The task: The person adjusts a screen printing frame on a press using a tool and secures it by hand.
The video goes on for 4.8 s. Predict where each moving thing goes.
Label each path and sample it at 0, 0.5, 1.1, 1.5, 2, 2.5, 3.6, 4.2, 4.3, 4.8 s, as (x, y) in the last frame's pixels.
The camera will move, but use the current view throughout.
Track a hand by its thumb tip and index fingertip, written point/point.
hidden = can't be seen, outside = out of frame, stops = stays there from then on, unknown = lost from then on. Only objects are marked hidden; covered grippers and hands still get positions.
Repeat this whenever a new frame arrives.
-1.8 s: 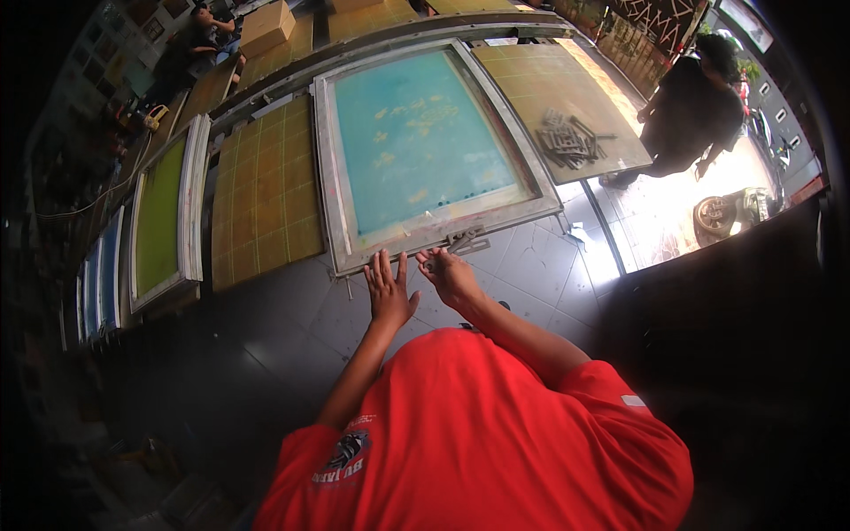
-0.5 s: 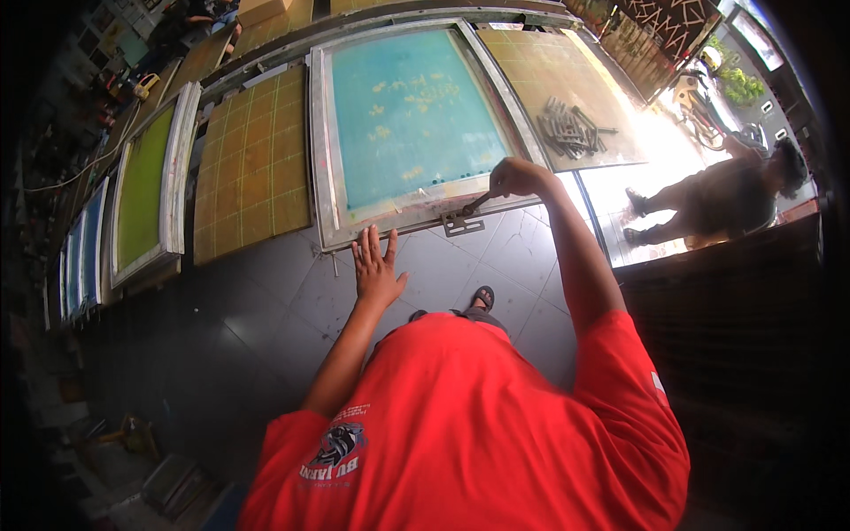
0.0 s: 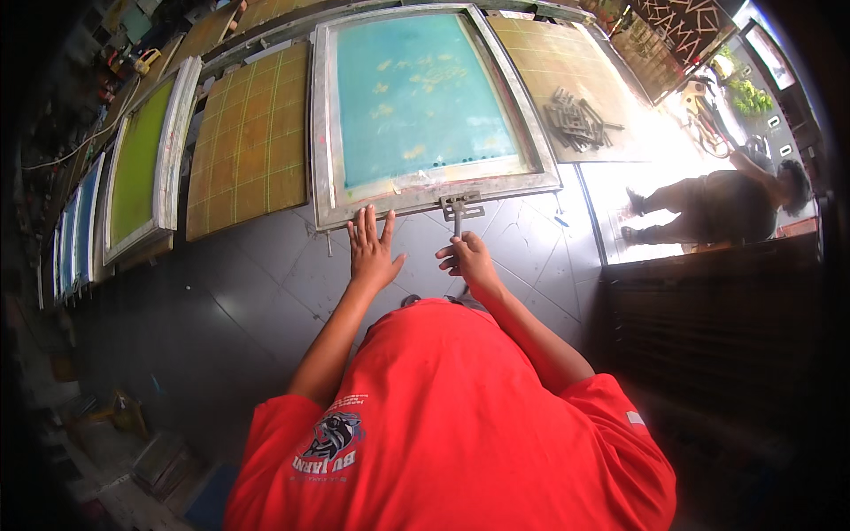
metal open-end wrench: (457, 223) (450, 220) (452, 159) (448, 185) (441, 184) (439, 192) (455, 191) (438, 197) (442, 189) (463, 179)
right hand: (457, 238)/(451, 244) (447, 230)/(440, 239) (466, 170)/(479, 165) (452, 201)/(465, 202) (454, 199)/(460, 195) (458, 201)/(465, 198) (470, 198)/(471, 194) (448, 201)/(459, 199) (447, 200)/(461, 199) (472, 193)/(473, 184)

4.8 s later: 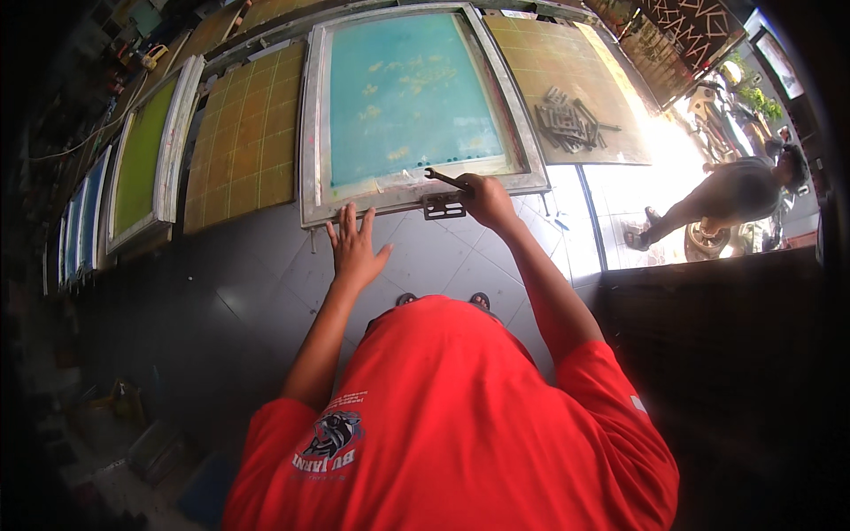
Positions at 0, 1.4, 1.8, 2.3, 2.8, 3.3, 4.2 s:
metal open-end wrench: (448, 179) (451, 180) (457, 188) (504, 202) (556, 200) (567, 189) (565, 181)
slotted metal bracket: (444, 206) (444, 207) (447, 206) (480, 202) (528, 194) (546, 193) (547, 189)
left hand: (388, 245)/(369, 208) (437, 223)/(428, 194) (445, 223)/(435, 196) (473, 218)/(463, 192) (518, 213)/(510, 186) (538, 212)/(531, 185) (530, 211)/(525, 181)
right hand: (456, 194)/(458, 184) (457, 195)/(459, 187) (460, 203)/(467, 196) (499, 213)/(509, 217) (547, 209)/(553, 213) (553, 197)/(557, 201) (557, 189)/(555, 192)

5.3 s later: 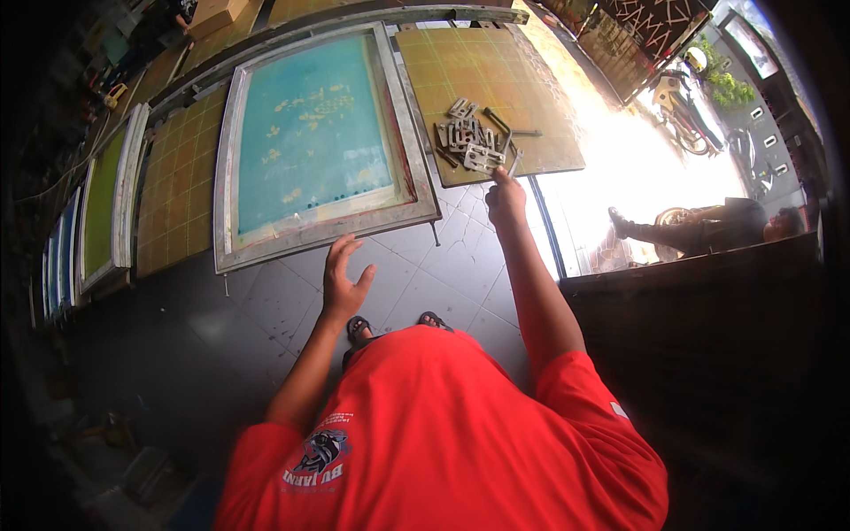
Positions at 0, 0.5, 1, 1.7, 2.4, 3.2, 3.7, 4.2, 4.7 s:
metal open-end wrench: (513, 165) (494, 164) (458, 219) (457, 219) (456, 217) (436, 181) (484, 214) (429, 259) (404, 243)
slotted metal bracket: (483, 159) (464, 136) stops
left hand: (372, 268)/(360, 244) (273, 339)/(262, 332) (334, 224)/(322, 205) (344, 216)/(330, 195) (361, 207)/(340, 177) unknown
right hand: (498, 167)/(498, 172) (495, 180)/(485, 179) (476, 222)/(474, 221) (474, 220)/(472, 218) (471, 216)/(472, 216) (442, 215)/(442, 213) (486, 214)/(494, 225) (429, 261)/(421, 263) (408, 241)/(397, 248)

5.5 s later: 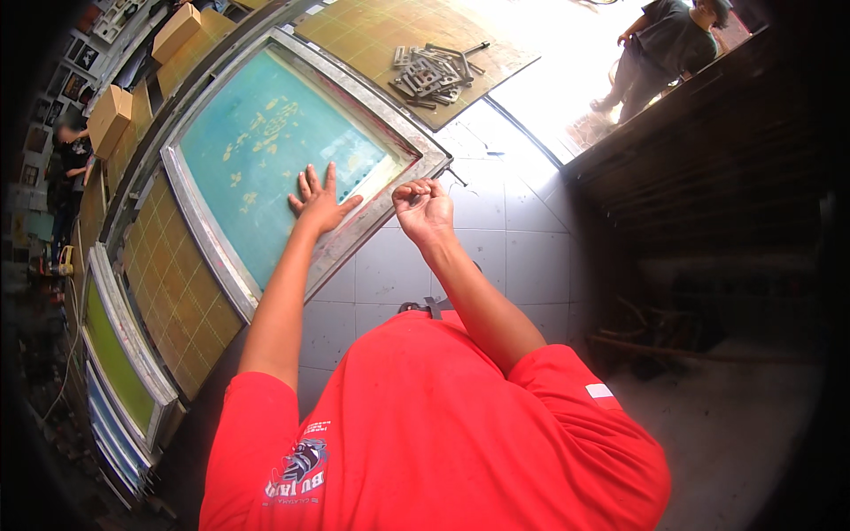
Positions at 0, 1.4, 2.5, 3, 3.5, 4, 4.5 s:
metal open-end wrench: (422, 190) (459, 183) (465, 175) (478, 173) (475, 167) (457, 158) (450, 160)
right hand: (434, 179)/(429, 185) (462, 190)/(471, 195) (465, 182)/(460, 193) (463, 183)/(464, 186) (460, 182)/(461, 188) (447, 166)/(441, 176) (442, 171)/(440, 183)

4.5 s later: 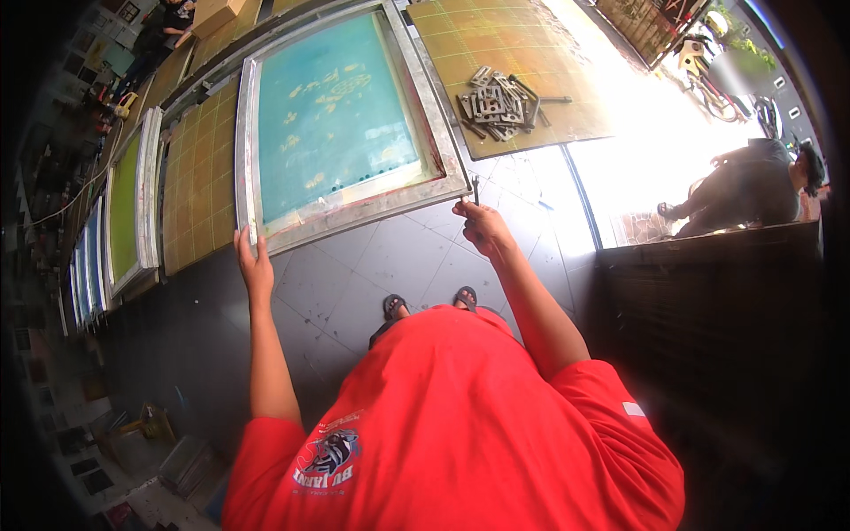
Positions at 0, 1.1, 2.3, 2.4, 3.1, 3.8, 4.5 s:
metal open-end wrench: (477, 192) (279, 258) (256, 258) (256, 258) (238, 248) (239, 260) (243, 264)
long metal adjusting bolt: (462, 202) (421, 226) hidden hidden hidden hidden hidden
left hand: (262, 237)/(249, 225) (245, 287)/(251, 281) (256, 295)/(247, 282) (255, 291)/(243, 277) (252, 249)/(253, 244) (233, 248)/(236, 252) (229, 249)/(238, 264)
right hand: (464, 199)/(458, 208) (296, 256)/(296, 251) (256, 249)/(258, 249) (254, 250)/(256, 249) (239, 259)/(219, 241) (314, 232)/(319, 208) (314, 235)/(317, 209)

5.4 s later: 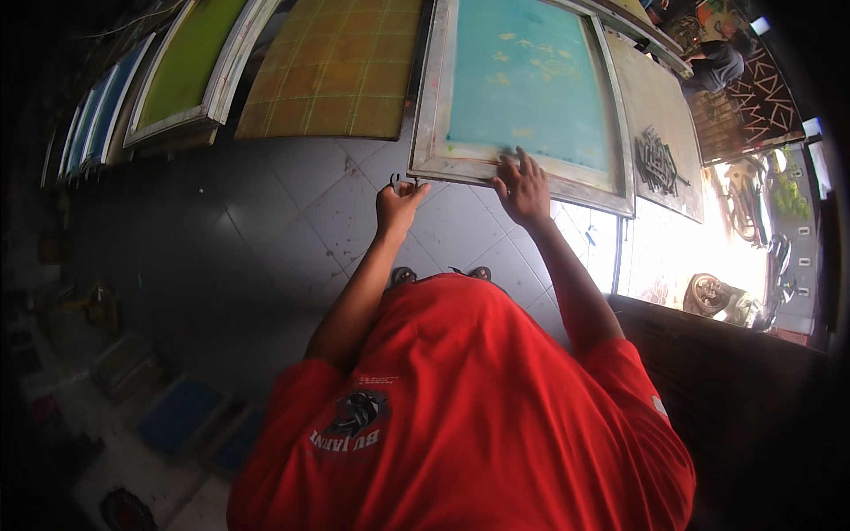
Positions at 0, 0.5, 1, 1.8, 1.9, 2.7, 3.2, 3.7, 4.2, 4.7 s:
metal open-end wrench: (396, 182) (389, 186) (404, 169) (441, 183) (437, 180) (406, 164) (383, 197) (396, 183) (408, 213) (401, 213)
left hand: (425, 186)/(414, 199) (400, 178)/(405, 189) (386, 142)/(399, 148) (470, 187)/(466, 184) (473, 184)/(468, 182) (385, 145)/(402, 154) (387, 171)/(389, 187) (421, 180)/(419, 190) (416, 185)/(418, 196) (415, 188)/(410, 202)

